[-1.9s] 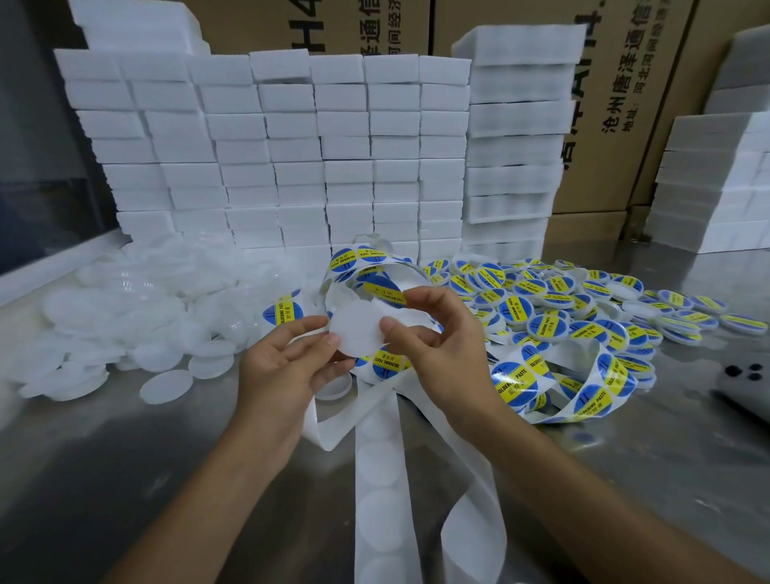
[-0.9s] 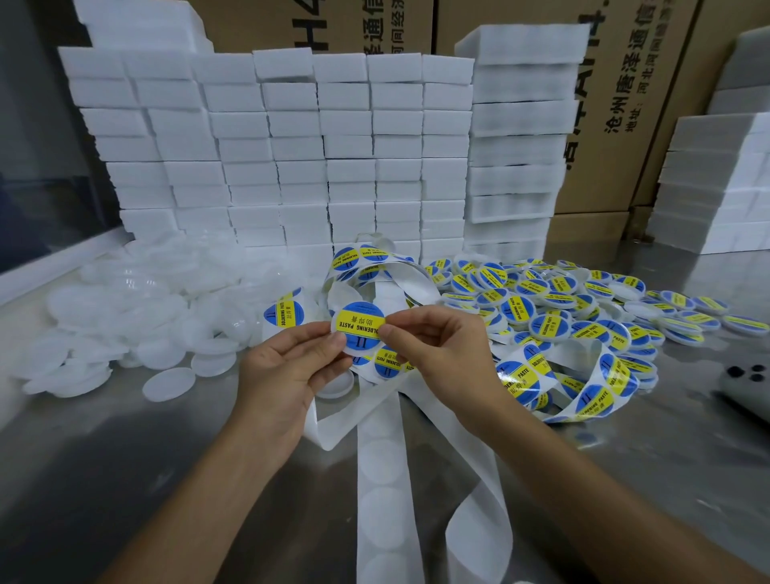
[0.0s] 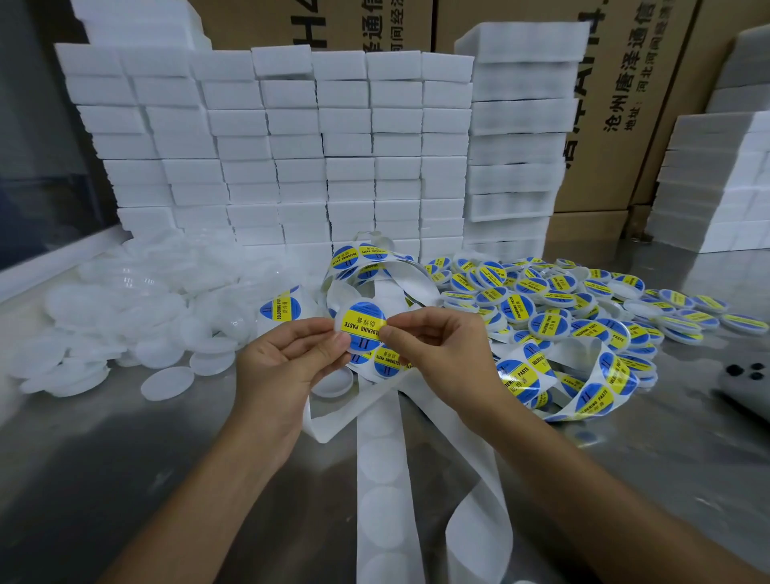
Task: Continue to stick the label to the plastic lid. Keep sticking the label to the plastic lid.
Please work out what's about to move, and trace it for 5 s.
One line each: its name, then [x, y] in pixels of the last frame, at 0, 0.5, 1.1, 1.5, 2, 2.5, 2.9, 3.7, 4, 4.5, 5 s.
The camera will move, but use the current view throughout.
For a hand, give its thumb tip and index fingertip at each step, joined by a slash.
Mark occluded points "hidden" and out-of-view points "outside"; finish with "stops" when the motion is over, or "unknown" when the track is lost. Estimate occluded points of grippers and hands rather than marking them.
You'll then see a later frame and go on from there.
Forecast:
white round plastic lid: [359, 328] [361, 327] [378, 331] [384, 344] [362, 343] [378, 350] [392, 343] [405, 320] [487, 289] hidden hidden
round blue and yellow label: [362, 325] [364, 324] [378, 331] [384, 344] [362, 343] [378, 350] [392, 343] [405, 320] [487, 289] hidden hidden
round blue and yellow label: [280, 308] [280, 308] [280, 308] [280, 308] [280, 308] [280, 308] [280, 308] [280, 308] [280, 308] [294, 290] [345, 311]
left hand: [345, 339]/[336, 318] [349, 340]/[340, 319] [361, 345]/[369, 315] [370, 351]/[375, 325] [341, 331]/[346, 325] [368, 360]/[371, 320] [360, 348]/[374, 325] [332, 313]/[339, 317] [271, 321]/[227, 313] [276, 332]/[283, 331] [332, 355]/[337, 329]
right hand: [379, 329]/[382, 326] [381, 325]/[396, 328] [385, 318]/[383, 312] [376, 320]/[396, 337] [365, 352]/[366, 319] [379, 328]/[384, 325] [369, 330]/[388, 340] [387, 332]/[396, 306] [466, 289]/[475, 284] [497, 285]/[499, 278] [395, 305]/[389, 304]

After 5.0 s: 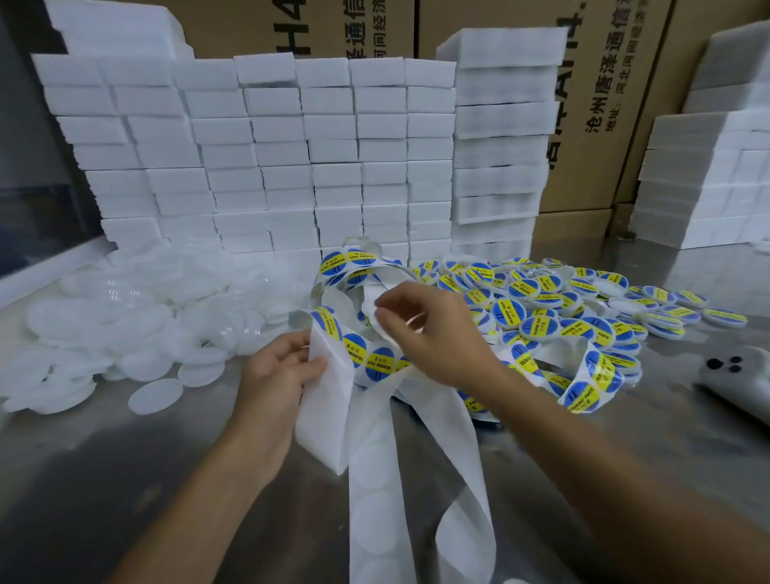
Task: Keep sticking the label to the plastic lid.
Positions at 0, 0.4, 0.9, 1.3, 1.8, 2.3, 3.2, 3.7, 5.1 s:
long white label tape: [375, 364] [357, 358] [357, 358] [363, 358] [384, 377] stops
white round plastic lid: [326, 388] [326, 388] [326, 388] [326, 388] [326, 388] [342, 367] [369, 330] [374, 330] [361, 343]
round blue and yellow label: [327, 323] [352, 342] [367, 350] [398, 335] [419, 313] [424, 302] [377, 302] [371, 307] [365, 343]
left hand: [321, 362]/[326, 336] [348, 361]/[358, 353] [357, 370]/[367, 360] [351, 377]/[361, 363] [280, 385]/[307, 382] [297, 396]/[295, 397] [360, 347]/[359, 361] [343, 351]/[352, 333] [342, 355]/[336, 339]
right hand: [383, 311]/[377, 310] [359, 359]/[356, 347] [370, 357]/[371, 355] [417, 330]/[413, 339] [445, 314]/[438, 313] [433, 319]/[436, 309] [377, 338]/[380, 355] [387, 328]/[383, 343] [385, 337]/[386, 336]

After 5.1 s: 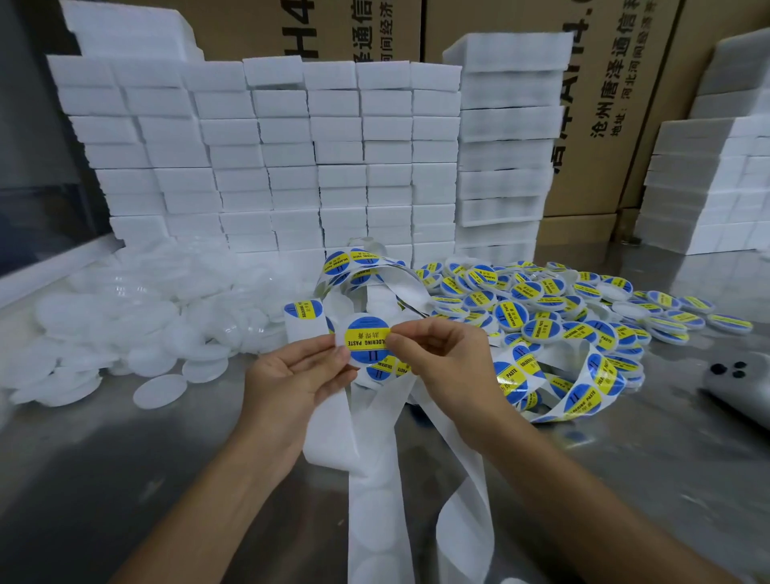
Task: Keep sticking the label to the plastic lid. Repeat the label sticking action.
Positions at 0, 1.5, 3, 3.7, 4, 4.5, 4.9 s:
long white label tape: [384, 371] [384, 371] [384, 371] [384, 371] [384, 371] [376, 357] [371, 357]
white round plastic lid: [363, 342] [370, 341] [367, 348] [368, 348] [391, 333] [484, 280] hidden
round blue and yellow label: [367, 340] [372, 339] [367, 348] [368, 348] [392, 333] [484, 281] hidden
round blue and yellow label: [304, 309] [304, 309] [304, 309] [304, 309] [304, 309] [289, 297] [307, 305]
left hand: [344, 353]/[339, 338] [359, 351]/[347, 334] [352, 353]/[356, 326] [346, 348]/[348, 334] [343, 329]/[345, 329] [305, 339]/[301, 337] [312, 369]/[301, 314]
right hand: [387, 335]/[387, 335] [388, 336]/[399, 341] [379, 344]/[385, 337] [354, 368]/[366, 325] [380, 346]/[387, 317] [468, 272]/[484, 277] [473, 278]/[478, 287]

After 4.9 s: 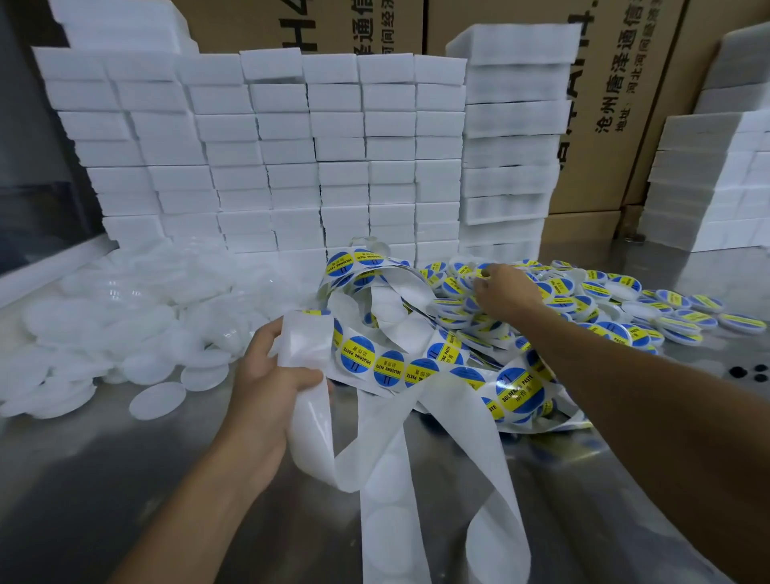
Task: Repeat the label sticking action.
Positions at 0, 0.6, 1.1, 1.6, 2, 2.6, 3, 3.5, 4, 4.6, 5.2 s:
long white label tape: [385, 367] [358, 358] [352, 356] [344, 366] [352, 370] [381, 380] stops
white round plastic lid: [158, 400] [158, 400] [158, 400] [158, 400] [158, 400] [164, 365] [169, 343] [174, 315] [321, 377] [325, 382] [353, 347]
round blue and yellow label: [316, 313] [341, 303] [349, 327] [343, 338] [371, 334] [385, 306] [389, 314] [384, 321] [364, 328] [381, 315] [371, 302]
left hand: [318, 378]/[306, 320] [339, 386]/[333, 300] [352, 367]/[341, 328] [349, 363]/[365, 352] [347, 373]/[360, 353] [185, 387]/[184, 371] [193, 408]/[187, 421] [177, 349]/[174, 339] [322, 354]/[347, 333] [307, 350]/[328, 336] [337, 362]/[335, 346]
right hand: [481, 279]/[486, 288] [355, 326]/[358, 306] [375, 364]/[358, 288] [356, 354]/[353, 343] [384, 333]/[379, 338] [399, 323]/[402, 306] [403, 318]/[409, 301] [399, 318]/[406, 300] [380, 328]/[388, 306] [391, 317]/[394, 317] [371, 335]/[383, 310]

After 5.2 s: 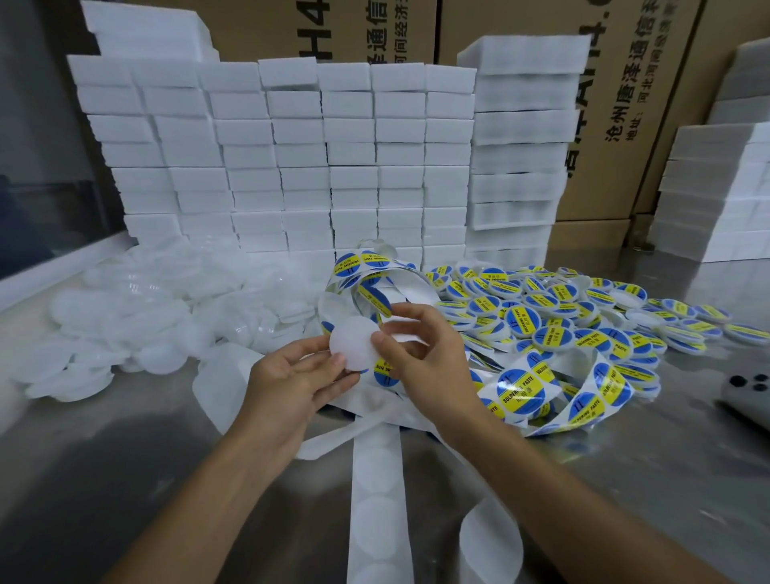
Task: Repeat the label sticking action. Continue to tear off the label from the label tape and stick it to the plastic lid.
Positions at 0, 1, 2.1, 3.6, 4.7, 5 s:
white round plastic lid: [356, 343] [349, 344] [362, 339] [357, 359] [499, 296] hidden
round blue and yellow label: [374, 300] [352, 340] [364, 337] [358, 359] [499, 296] hidden
left hand: [341, 357]/[340, 342] [336, 351]/[333, 339] [357, 355]/[352, 351] [343, 331]/[342, 332] [233, 346]/[217, 357] [269, 363]/[245, 351]
right hand: [374, 332]/[386, 308] [366, 339]/[367, 339] [373, 327]/[372, 319] [367, 333]/[379, 343] [486, 290]/[498, 289] [474, 299]/[486, 289]

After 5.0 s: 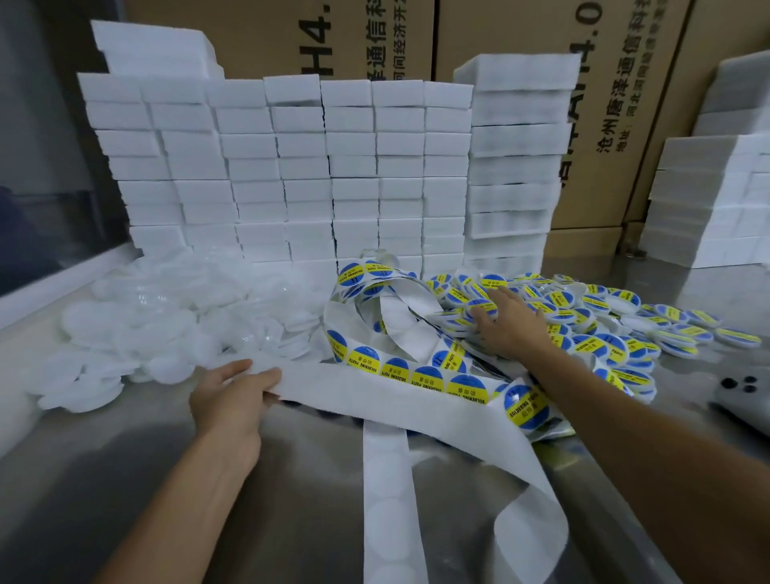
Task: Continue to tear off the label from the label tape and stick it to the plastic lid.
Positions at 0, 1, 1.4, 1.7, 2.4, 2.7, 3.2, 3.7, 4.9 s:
long white label tape: [387, 366] [406, 353] [377, 376] [377, 378] [373, 381] [372, 377] [389, 370] stops
white round plastic lid: hidden [237, 378] [237, 378] [237, 378] [237, 378] [237, 378] [237, 378] hidden [355, 346]
round blue and yellow label: hidden [410, 307] [371, 349] [373, 348] [386, 342] [390, 335] [392, 326] [415, 315] [390, 320]
left hand: [277, 371]/[255, 360] [384, 425]/[373, 398] [361, 379]/[370, 368] [367, 367]/[379, 373] [356, 398]/[352, 416] [342, 383]/[323, 404] [260, 394]/[236, 349] [244, 399]/[240, 401] [343, 357]/[332, 343]
right hand: [474, 307]/[486, 296] [407, 366]/[406, 290] [376, 379]/[366, 336] [378, 367]/[375, 355] [405, 339]/[396, 350] [406, 335]/[402, 336] [406, 343]/[407, 329] [424, 327]/[435, 313] [407, 330]/[406, 327]

